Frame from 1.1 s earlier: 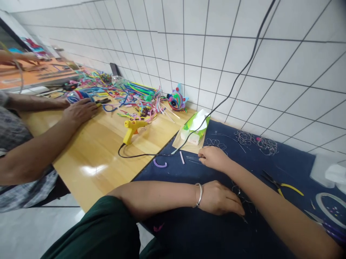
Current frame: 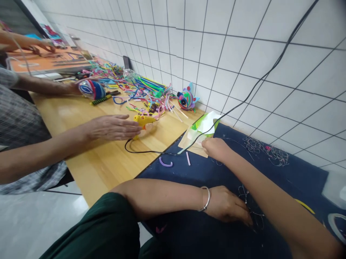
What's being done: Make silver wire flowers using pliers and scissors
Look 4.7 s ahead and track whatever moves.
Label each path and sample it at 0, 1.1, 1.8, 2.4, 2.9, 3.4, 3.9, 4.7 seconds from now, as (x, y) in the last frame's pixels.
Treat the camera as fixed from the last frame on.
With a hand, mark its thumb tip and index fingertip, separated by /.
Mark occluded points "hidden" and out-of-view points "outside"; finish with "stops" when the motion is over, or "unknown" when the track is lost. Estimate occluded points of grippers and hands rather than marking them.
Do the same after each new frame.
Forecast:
bunch of short silver wires: hidden (263, 208) (256, 207) (257, 207) (257, 206) (257, 207) stops
left hand: (241, 223)/(251, 229) (282, 227)/(276, 226) (270, 216)/(266, 215) (271, 217)/(267, 216) (270, 215)/(266, 215) (270, 215)/(266, 214) (272, 219)/(266, 219) (272, 216)/(266, 215)
right hand: (207, 147)/(207, 148) (284, 219)/(278, 218) (276, 210)/(271, 212) stops

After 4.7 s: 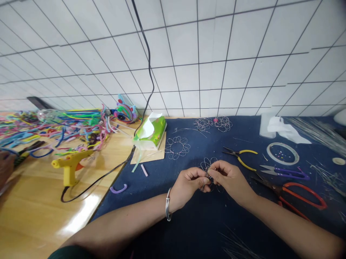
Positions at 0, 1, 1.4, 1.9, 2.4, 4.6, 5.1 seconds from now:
bunch of short silver wires: (209, 177) (209, 177) (209, 177) (209, 178) (208, 180) (195, 162) (198, 164)
left hand: (210, 178)/(209, 180) (210, 179)/(209, 181) (210, 180)/(209, 181) (210, 180)/(210, 182) (209, 184)/(208, 183) (198, 166)/(194, 166) (199, 168)/(196, 169)
right hand: (212, 171)/(211, 174) (211, 172)/(211, 174) (211, 172)/(211, 174) (212, 173)/(211, 175) (208, 187)/(203, 179) outside outside

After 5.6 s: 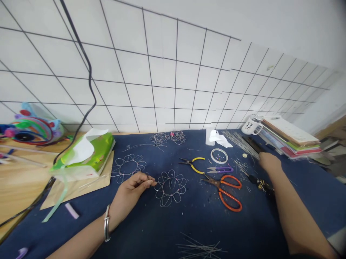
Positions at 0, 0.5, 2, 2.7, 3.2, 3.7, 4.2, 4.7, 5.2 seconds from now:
red-handled scissors: (224, 189) (224, 189) (224, 189) (224, 189) (222, 189) (211, 193) (166, 195) (165, 201) (165, 205)
bunch of short silver wires: (150, 178) (151, 177) (138, 193) (140, 197) (142, 197) (140, 197) (137, 191) (142, 198) (141, 206)
long silver wire strand: hidden (245, 141) (154, 131) (147, 135) (142, 137) (150, 138) (159, 140) (168, 141) (168, 147)
left hand: (151, 181)/(149, 182) (151, 179)/(148, 180) (138, 201)/(142, 198) (140, 201)/(136, 200) (142, 199)/(140, 201) (138, 201)/(141, 201) (137, 196)/(141, 192) (140, 204)/(147, 200) (142, 210)/(152, 202)
right hand: (263, 161)/(262, 159) (246, 148)/(244, 147) (135, 187)/(135, 185) (197, 171)/(195, 169) (230, 196)/(224, 182) (211, 199)/(205, 181) (159, 201)/(162, 182) (156, 205)/(159, 189) (155, 213)/(157, 197)

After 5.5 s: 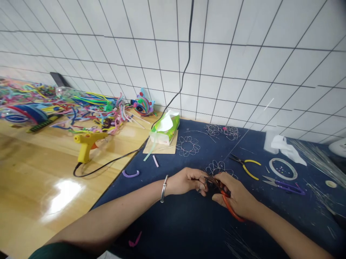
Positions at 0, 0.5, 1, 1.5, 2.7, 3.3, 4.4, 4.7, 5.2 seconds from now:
red-handled scissors: (224, 193) (225, 195) (226, 197) (226, 198) (228, 196) (231, 193) (249, 167) stops
bunch of short silver wires: (205, 183) (205, 185) (206, 187) (207, 185) (205, 190) (203, 194) (195, 159) (195, 159) (198, 164)
long silver wire strand: (241, 138) (241, 139) (235, 143) (227, 147) (219, 147) (211, 147) (206, 135) (203, 143) (204, 151)
left hand: (207, 188)/(211, 186) (208, 189)/(210, 190) (209, 191)/(210, 191) (208, 192)/(212, 189) (208, 193)/(214, 185) (207, 197)/(215, 189) (199, 162)/(199, 160) (198, 162)/(198, 159) (200, 170)/(199, 169)
right hand: (214, 196)/(215, 185) (214, 195)/(216, 189) (215, 197)/(217, 194) (212, 197)/(215, 194) (213, 195)/(217, 197) (215, 197)/(217, 194) (204, 145)/(210, 148) (205, 144)/(206, 148) (203, 161)/(204, 164)

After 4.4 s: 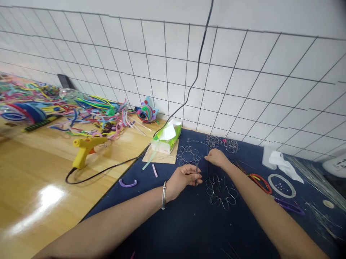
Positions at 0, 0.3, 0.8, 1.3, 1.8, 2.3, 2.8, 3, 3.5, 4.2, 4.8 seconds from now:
red-handled scissors: (255, 179) (255, 179) (255, 179) (255, 179) (255, 179) (249, 183) (251, 182) (257, 183) (230, 199) (235, 206) (237, 211)
bunch of short silver wires: (197, 171) (196, 171) (200, 177) (199, 179) (201, 181) (200, 185) (202, 183) (202, 182) (203, 179) (208, 190) (210, 194)
long silver wire strand: (208, 147) (207, 157) (209, 166) (210, 167) hidden hidden hidden hidden (218, 161) (234, 169) (241, 177)
left hand: (200, 175)/(200, 172) (199, 174)/(199, 172) (201, 183)/(200, 182) (200, 186)/(199, 184) (201, 188)/(201, 188) (201, 188)/(197, 186) (203, 188)/(201, 188) (203, 188)/(202, 187) (202, 185)/(206, 182) (207, 195)/(212, 193) (207, 198)/(212, 197)
right hand: (205, 156)/(210, 161) (207, 156)/(207, 160) (205, 175)/(205, 177) (204, 176)/(204, 178) (204, 176)/(204, 179) (252, 190)/(251, 183) (258, 189)/(249, 177) (254, 183)/(256, 169) (226, 194)/(223, 181) (222, 205)/(219, 199) (223, 212)/(219, 205)

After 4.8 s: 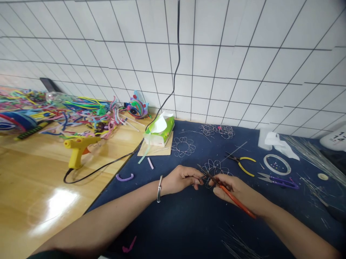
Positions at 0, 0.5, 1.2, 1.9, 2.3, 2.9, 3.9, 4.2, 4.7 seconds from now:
red-handled scissors: (224, 189) (225, 192) (226, 193) (227, 195) (227, 197) (226, 200) (231, 192) (252, 165) (258, 165)
bunch of short silver wires: (203, 178) (202, 180) (201, 179) (201, 180) (201, 181) (202, 184) (195, 175) (190, 160) (190, 160)
long silver wire strand: (228, 156) (230, 161) (227, 160) (226, 165) (224, 166) (224, 165) hidden hidden hidden
left hand: (200, 182)/(206, 181) (199, 184)/(205, 183) (198, 183)/(203, 183) (197, 183)/(201, 184) (196, 185)/(200, 185) (196, 187)/(203, 188) (193, 181)/(195, 180) (191, 164)/(190, 164) (191, 164)/(189, 165)
right hand: (214, 192)/(211, 187) (215, 195)/(213, 192) (214, 195)/(214, 194) (215, 196)/(215, 196) (218, 198)/(214, 196) (214, 202)/(217, 200) (222, 194)/(222, 190) (249, 165)/(248, 157) (234, 168)/(231, 167)

